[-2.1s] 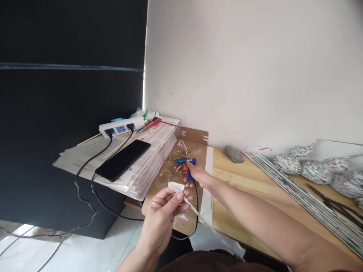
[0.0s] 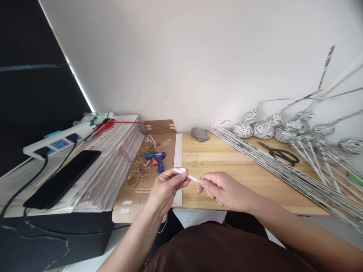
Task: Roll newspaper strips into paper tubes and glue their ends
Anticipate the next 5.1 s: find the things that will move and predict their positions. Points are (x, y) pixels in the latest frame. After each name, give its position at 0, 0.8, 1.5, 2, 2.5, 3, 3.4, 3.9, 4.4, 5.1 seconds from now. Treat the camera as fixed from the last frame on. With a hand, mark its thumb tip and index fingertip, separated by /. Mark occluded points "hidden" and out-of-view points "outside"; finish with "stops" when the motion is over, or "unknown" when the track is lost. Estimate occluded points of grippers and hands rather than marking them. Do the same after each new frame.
blue hot glue gun: (158, 159) (158, 159) (158, 159) (158, 159) (158, 159) (158, 159) (158, 159) (154, 161) (151, 163) (151, 163)
rolled newspaper tube: (211, 187) (219, 195) (234, 214) (238, 223) (244, 217) (229, 208) (247, 197) (245, 200) (244, 197) (249, 203)
left hand: (186, 174)/(186, 172) (191, 180)/(191, 177) (192, 185)/(195, 177) (196, 183)/(197, 183) (203, 180)/(203, 181) (179, 167)/(183, 170) (162, 175)/(157, 177) (141, 193)/(144, 184) (208, 174)/(206, 169) (206, 170)/(206, 169)
right hand: (201, 180)/(201, 193) (209, 189)/(208, 199) (211, 190)/(211, 209) (218, 198)/(214, 213) (224, 194)/(223, 211) (219, 196)/(216, 209) (235, 181)/(230, 189) (234, 187)/(230, 197) (234, 189)/(231, 198) (237, 192)/(232, 205)

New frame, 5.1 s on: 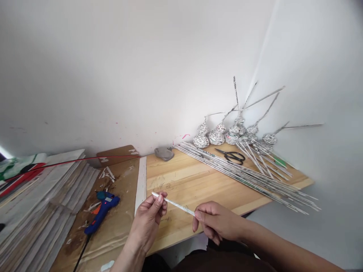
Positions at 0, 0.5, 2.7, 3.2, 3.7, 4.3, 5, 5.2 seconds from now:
rolled newspaper tube: (207, 220) (250, 180) hidden hidden hidden hidden hidden hidden
white newspaper strip: (141, 189) (141, 189) (141, 189) (141, 189) (141, 189) (141, 189) (141, 189) (138, 198)
left hand: (163, 197)/(165, 195) (144, 203)/(144, 193) (127, 227)/(128, 227) (132, 233)/(136, 231) (134, 240)/(138, 234) (144, 201)/(151, 192) (152, 187)/(155, 185) (152, 187)/(155, 185)
right hand: (195, 212)/(195, 228) (221, 170)/(217, 170) unknown

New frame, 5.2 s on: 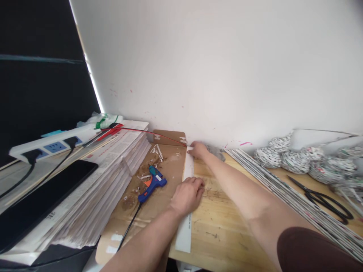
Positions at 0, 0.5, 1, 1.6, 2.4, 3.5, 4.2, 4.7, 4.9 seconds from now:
newspaper strip with green edge: hidden (188, 162) (188, 171) (187, 202) (191, 211) (191, 215) (208, 207) (214, 204) (216, 204)
white newspaper strip: (187, 193) (187, 191) (186, 195) (190, 207) (198, 217) (198, 224) (226, 217) (236, 208) (238, 206)
gray lump of cloth: (216, 153) (216, 153) (216, 153) (216, 153) (214, 154) (210, 152) (222, 154) stops
left hand: (202, 189)/(204, 187) (202, 189)/(204, 186) (190, 173)/(186, 163) (195, 174)/(196, 175) (198, 176)/(191, 160) (198, 179)/(194, 162) (205, 169)/(206, 168) (219, 153)/(216, 153) (218, 148)/(213, 152)
right hand: (188, 152)/(190, 148) (192, 148)/(191, 147) (196, 143)/(195, 143) (211, 146)/(205, 152) (218, 156)/(217, 157) (212, 152)/(212, 156) (234, 171)/(232, 174) (235, 169)/(235, 174) (234, 169)/(235, 175)

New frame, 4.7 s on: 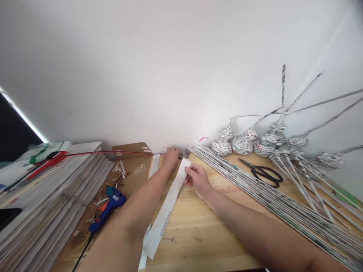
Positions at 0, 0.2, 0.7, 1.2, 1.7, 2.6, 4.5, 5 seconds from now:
newspaper strip with green edge: (168, 208) (169, 207) (166, 210) (166, 214) (175, 203) (174, 206) (198, 199) (192, 207)
white newspaper strip: (168, 208) (170, 206) (166, 210) (166, 216) (144, 214) (146, 213) (149, 214) (149, 214)
left hand: (180, 154)/(180, 154) (178, 150)/(177, 154) (174, 155)/(176, 161) (174, 174)/(176, 178) (150, 172)/(147, 181) (145, 178)/(145, 172) unknown
right hand: (185, 167)/(188, 172) (185, 168)/(188, 173) (182, 170)/(183, 176) (180, 172)/(187, 177) (186, 171)/(182, 167) (183, 176)/(179, 173) (215, 154)/(201, 151) (214, 156)/(193, 158)

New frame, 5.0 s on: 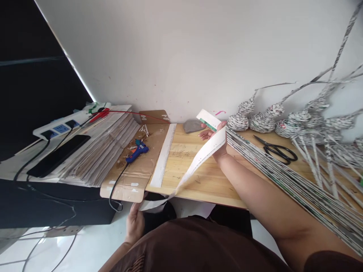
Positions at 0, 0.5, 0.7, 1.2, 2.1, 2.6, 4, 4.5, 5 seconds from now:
newspaper strip with green edge: (197, 162) (195, 168) (202, 176) (195, 176) (184, 169) (181, 168) stops
bundle of long newspaper tubes: (278, 172) (278, 172) (278, 172) (278, 172) (278, 172) (278, 172) (258, 161) (265, 159) (260, 156)
left hand: (143, 208)/(145, 195) (171, 222)/(172, 208) (165, 214)/(173, 202) (171, 164)/(177, 159) (186, 129)/(188, 129) (185, 134)/(187, 135) (185, 133)/(187, 133) stops
right hand: (225, 120)/(205, 122) (224, 121)/(200, 125) (221, 122)/(199, 127) (195, 139)/(188, 128) (193, 142)/(192, 134) (188, 124)/(195, 124) (193, 123)/(198, 117) (216, 127)/(218, 126) (218, 135)/(219, 132)

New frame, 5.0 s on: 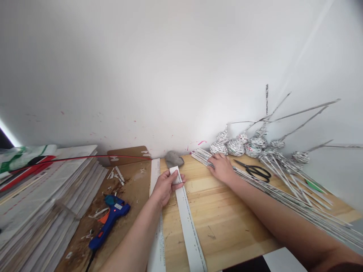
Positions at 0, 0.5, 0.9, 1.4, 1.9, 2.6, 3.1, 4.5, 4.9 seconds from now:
newspaper strip with green edge: (187, 221) (188, 226) (188, 227) (188, 226) (187, 226) (188, 226) (189, 229) stops
bundle of long newspaper tubes: (250, 180) (250, 180) (246, 175) (241, 172) (242, 173) (247, 183) stops
gray lump of cloth: (174, 159) (174, 159) (174, 159) (174, 159) (174, 159) (179, 159) (182, 161) stops
left hand: (179, 171)/(179, 171) (181, 173)/(181, 173) (182, 173)/(182, 174) (180, 172)/(183, 174) (181, 172)/(184, 174) (182, 173)/(186, 175) (186, 177)/(188, 176) (191, 180)/(194, 182) (190, 178)/(191, 180)
right hand: (208, 166)/(209, 163) (207, 164)/(207, 159) (211, 163)/(207, 161) (211, 163)/(206, 162) (212, 164)/(206, 162) (180, 161)/(176, 155) (187, 171)/(186, 180) (187, 176)/(188, 180) (192, 167)/(188, 171)

